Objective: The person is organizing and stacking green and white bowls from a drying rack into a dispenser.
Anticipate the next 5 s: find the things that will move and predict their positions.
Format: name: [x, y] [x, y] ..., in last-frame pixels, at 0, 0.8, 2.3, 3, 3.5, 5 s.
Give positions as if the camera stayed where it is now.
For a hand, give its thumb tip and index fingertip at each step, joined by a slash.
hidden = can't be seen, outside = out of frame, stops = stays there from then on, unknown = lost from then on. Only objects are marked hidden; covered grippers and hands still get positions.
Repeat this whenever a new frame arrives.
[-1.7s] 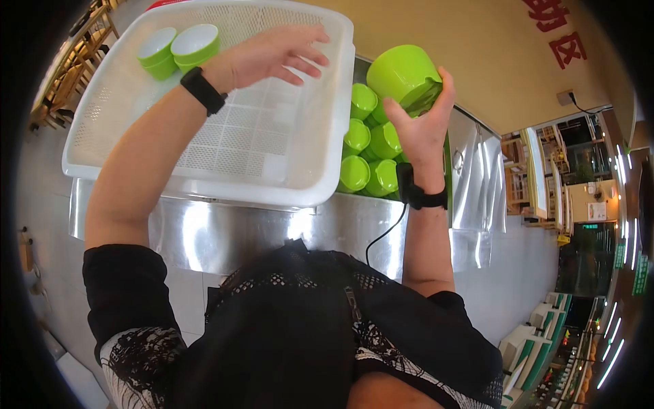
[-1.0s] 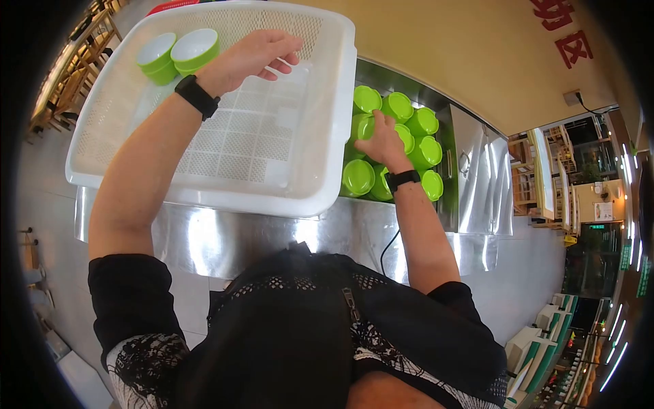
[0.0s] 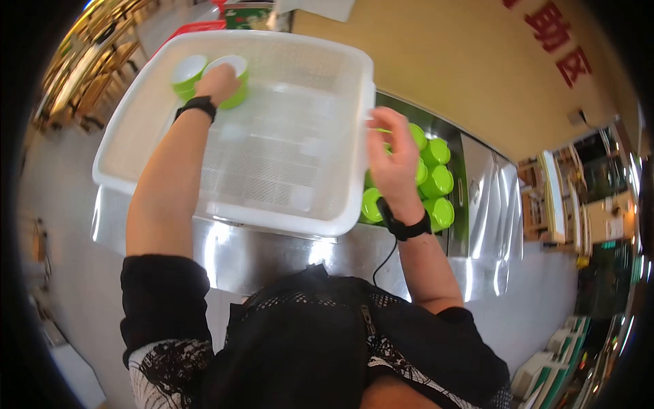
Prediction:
green bowl with white inside: [229, 75] [236, 69] [311, 94] [315, 117] [295, 159] [293, 166]
green bowl with white inside: [234, 98] [234, 98] [234, 98] [234, 98] [234, 87] [273, 100]
left hand: [238, 81]/[230, 77] [239, 73]/[229, 74] [300, 60]/[308, 72] [315, 75]/[313, 90] [242, 72]/[230, 65] [257, 85]/[267, 71]
right hand: [368, 133]/[371, 115] [303, 173]/[299, 155] [308, 149]/[348, 90] [310, 151]/[331, 94] [310, 182]/[294, 135] [314, 191]/[290, 148]

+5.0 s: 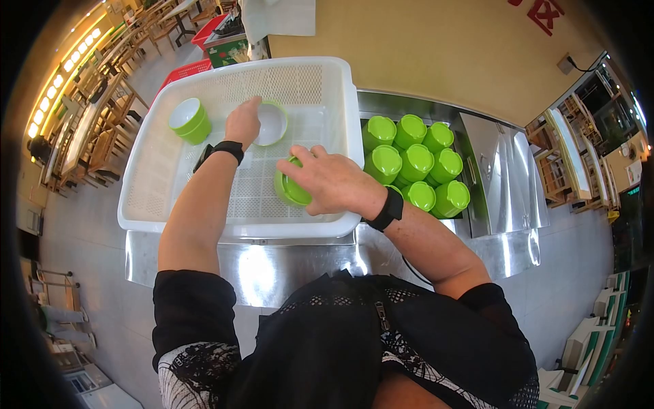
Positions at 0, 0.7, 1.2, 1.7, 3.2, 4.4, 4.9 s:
green bowl with white inside: [293, 181] [293, 181] [293, 181] [292, 180] [447, 132] [421, 157] [416, 149]
green bowl with white inside: [268, 124] [289, 136] [293, 136] [282, 112] [258, 87] [277, 91] [293, 98]
left hand: [251, 114]/[256, 99] [288, 137]/[292, 113] [298, 129]/[291, 112] [271, 87]/[274, 95] [238, 71]/[245, 77] [252, 72]/[260, 77] [266, 70]/[293, 77]
right hand: [318, 199]/[287, 165] [316, 198]/[287, 165] [315, 199]/[287, 165] [312, 198]/[286, 164] [435, 144]/[471, 126] [412, 153]/[424, 129] [334, 132]/[346, 84]

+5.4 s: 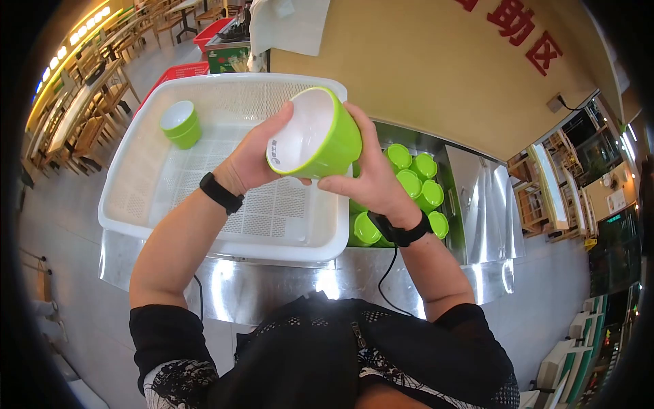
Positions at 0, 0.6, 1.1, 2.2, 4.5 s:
green bowl with white inside: [313, 134] [382, 134] [386, 166] [368, 186] [374, 187]
left hand: [285, 97]/[320, 109] [303, 113]/[321, 140] [300, 112]/[310, 134] [294, 116]/[301, 129] [305, 147]/[302, 148]
right hand: [318, 183]/[343, 104] [356, 174]/[411, 107] [385, 180]/[412, 144] [364, 196]/[370, 163] unknown

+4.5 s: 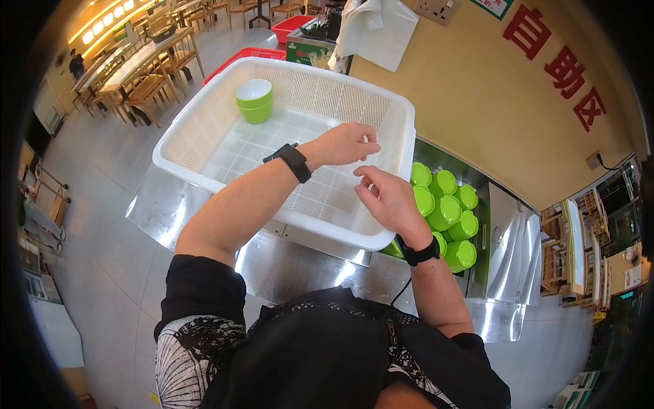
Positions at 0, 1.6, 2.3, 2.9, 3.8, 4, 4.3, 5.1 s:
green bowl with white inside: [253, 94] [253, 94] [258, 95] [280, 119] [324, 165] [335, 183] [340, 171] [353, 160]
green bowl with white inside: [255, 112] [255, 112] [258, 113] [278, 135] [325, 190] [344, 208] [365, 204] [365, 204]
left hand: [376, 147]/[372, 147] [375, 151]/[371, 149] [275, 84]/[249, 67] unknown

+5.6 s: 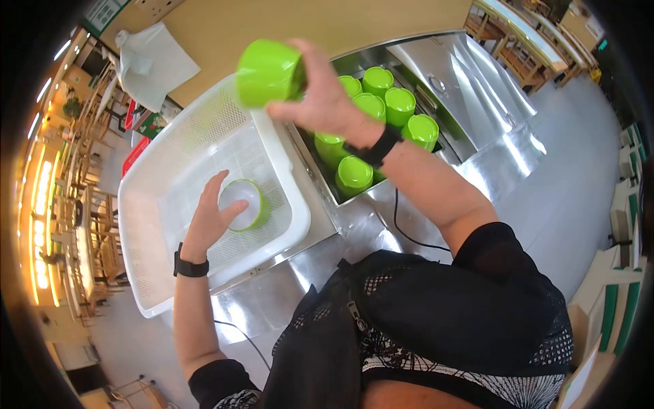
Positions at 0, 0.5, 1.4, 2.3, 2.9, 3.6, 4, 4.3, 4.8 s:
green bowl with white inside: [270, 74] [340, 76] [345, 86] stops
green bowl with white inside: [243, 204] [241, 200] [225, 194] [211, 130] [371, 64] [374, 77] stops
left hand: [241, 198]/[223, 170] [256, 225]/[238, 178] [241, 207]/[216, 168] [184, 172]/[212, 154] [239, 197]/[235, 183] [243, 200]/[240, 188] [244, 201]/[240, 189] [243, 200]/[239, 188] [238, 198]/[235, 188]
right hand: [273, 108]/[289, 44] [339, 83]/[337, 51] [316, 67]/[316, 44] [241, 151]/[211, 88] [369, 66]/[373, 35] [367, 84]/[367, 57] [368, 72]/[372, 48] [396, 89]/[402, 71] [412, 144]/[416, 111]

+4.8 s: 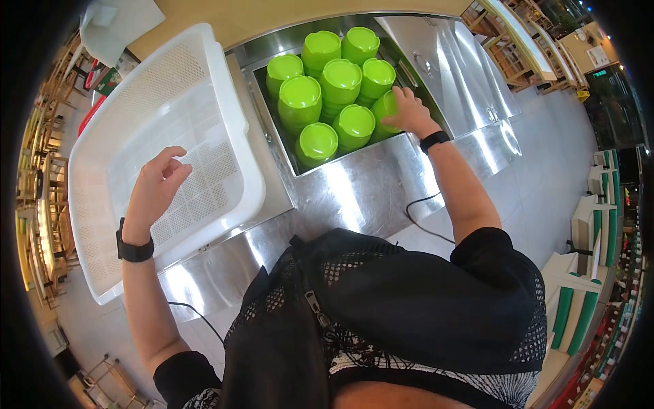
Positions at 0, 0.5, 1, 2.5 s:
green bowl with white inside: [390, 109] [405, 96] [291, 29] [289, 66]
right hand: [385, 120]/[395, 86] [404, 101]/[417, 67] [295, 41]/outside [330, 221]/[329, 216]

